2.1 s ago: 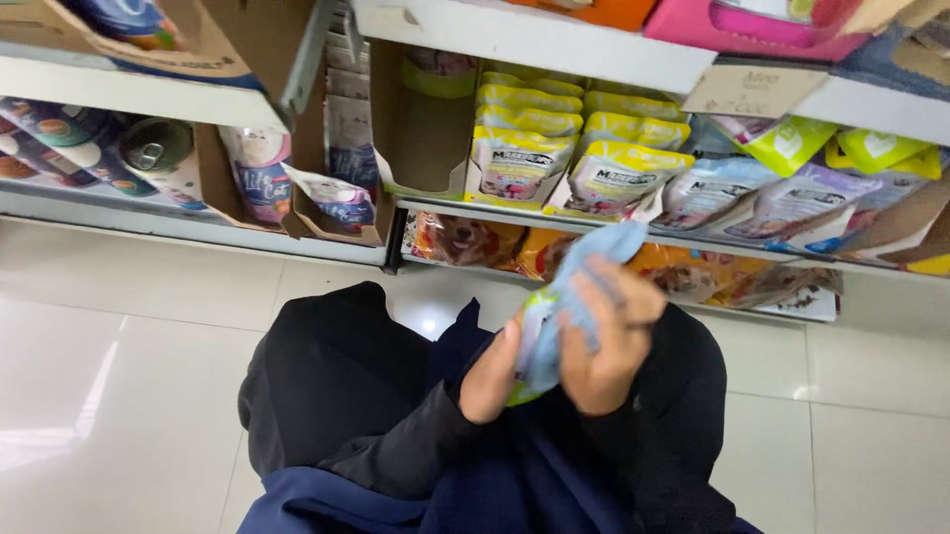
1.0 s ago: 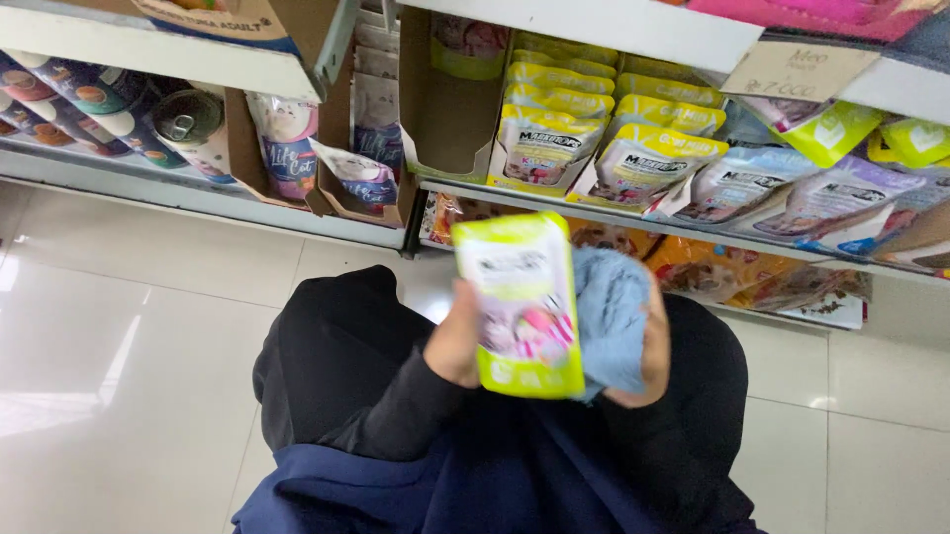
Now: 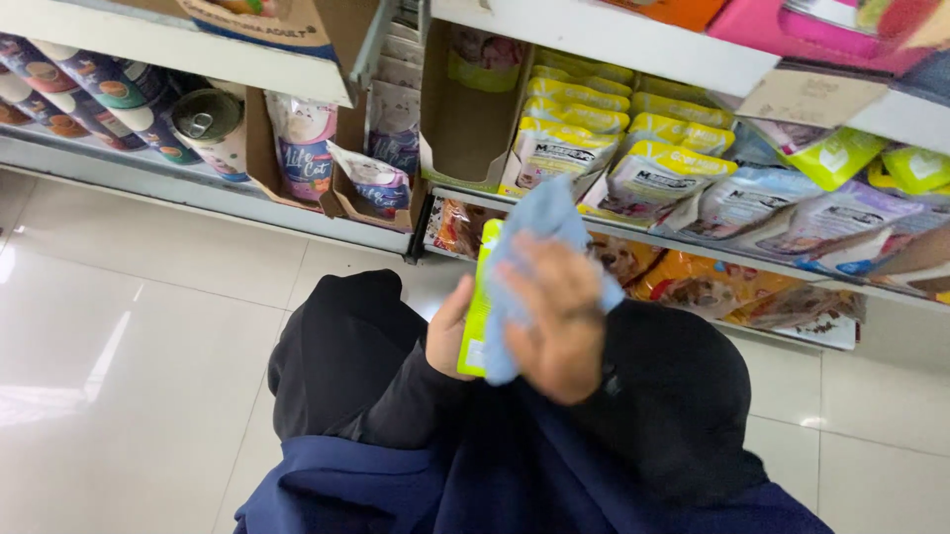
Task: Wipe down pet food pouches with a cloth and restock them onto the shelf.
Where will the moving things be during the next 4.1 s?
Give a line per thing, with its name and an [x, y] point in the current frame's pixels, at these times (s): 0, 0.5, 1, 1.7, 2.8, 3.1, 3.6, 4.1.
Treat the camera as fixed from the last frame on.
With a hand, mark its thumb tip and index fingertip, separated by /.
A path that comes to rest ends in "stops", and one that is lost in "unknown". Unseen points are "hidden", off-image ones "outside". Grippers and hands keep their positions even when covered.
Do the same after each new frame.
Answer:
light blue cloth: [537, 260] [576, 279] [548, 221] [424, 297] [419, 291] [419, 293] [423, 291] [427, 308]
lime green pet food pouch: [484, 301] [514, 305] [527, 316] [487, 266] [505, 57] [494, 70] [502, 58] [484, 68]
left hand: [466, 277]/[522, 273] [487, 312]/[530, 293] [485, 287]/[524, 286] [416, 223]/[463, 214] [445, 234]/[428, 180] [441, 229]/[430, 178] [447, 232]/[430, 178] [473, 251]/[454, 185]
right hand: [513, 310]/[514, 264] [567, 269]/[586, 226] [556, 308]/[550, 282] [536, 257]/[514, 240] [511, 27]/outside [509, 39]/outside [531, 62]/[533, 13] [451, 195]/[447, 122]

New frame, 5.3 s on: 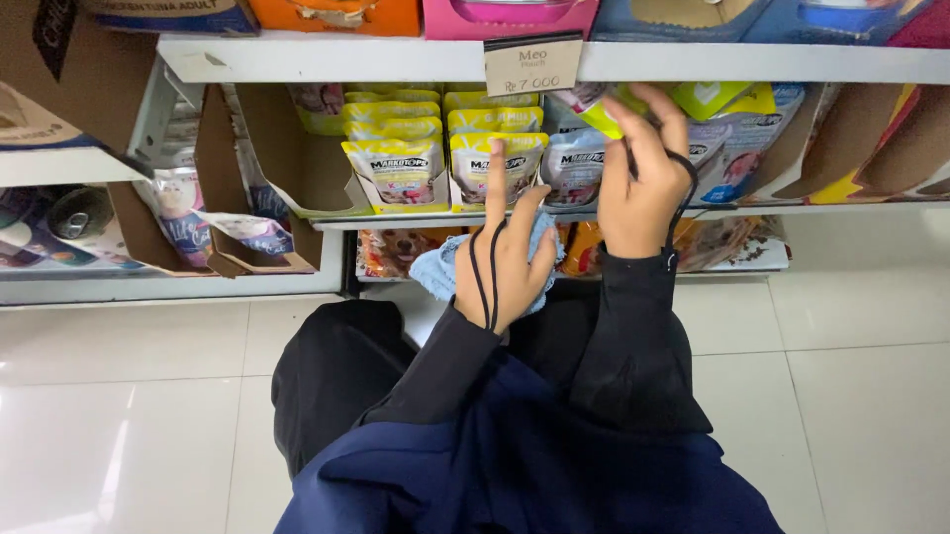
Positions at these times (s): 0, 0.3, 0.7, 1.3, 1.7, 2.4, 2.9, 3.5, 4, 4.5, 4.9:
light blue cloth: [460, 270] [501, 339] [461, 383] [392, 331] [449, 305] [423, 329] [464, 300] [427, 317] [487, 291] [489, 302] [403, 373]
lime green pet food pouch: [601, 108] [527, 202] [400, 333] [394, 336] [455, 365] [424, 361] [452, 372] [433, 363] [466, 381] [471, 392] [409, 318]
left hand: [546, 235]/[540, 196] [495, 278]/[499, 228] [406, 367]/[365, 256] [341, 320]/[389, 271] [422, 341]/[468, 320] [392, 346]/[435, 299] [423, 365]/[467, 309] [415, 353]/[442, 308] [434, 382]/[472, 310] [440, 382]/[476, 329] [357, 338]/[395, 296]
right hand: [622, 145]/[614, 104] [562, 283]/[562, 269] [444, 397]/[468, 312] [393, 373]/[395, 314] [441, 329]/[452, 278] [420, 349]/[428, 307] [458, 320]/[472, 278] [423, 342]/[436, 298] [474, 307]/[490, 270] [473, 313]/[487, 278] [396, 393]/[393, 349]

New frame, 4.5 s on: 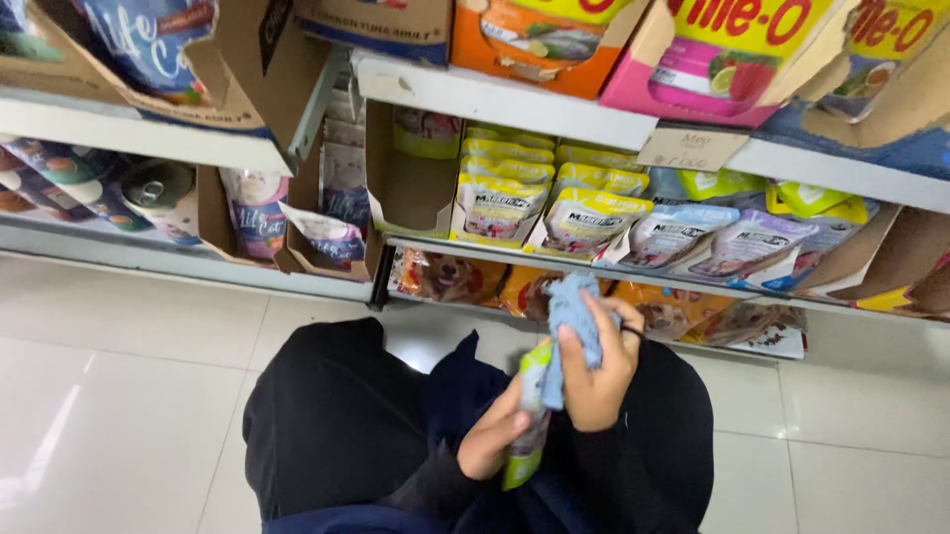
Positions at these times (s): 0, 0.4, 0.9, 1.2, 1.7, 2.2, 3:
light blue cloth: [572, 326] [478, 384] [458, 397] [540, 344] [572, 321] [553, 331] [537, 335]
lime green pet food pouch: [528, 412] [473, 327] [440, 328] [501, 391] [505, 388] [533, 382] [510, 392]
left hand: [510, 399]/[541, 350] [428, 340]/[464, 303] [424, 338]/[453, 294] [507, 396]/[519, 327] [471, 369]/[515, 319] [518, 355]/[511, 318] [495, 345]/[536, 343]
right hand: [553, 335]/[573, 303] [466, 403]/[473, 359] [461, 415]/[460, 372] [529, 361]/[551, 322] [555, 334]/[572, 299] [559, 334]/[557, 303] [518, 347]/[523, 312]

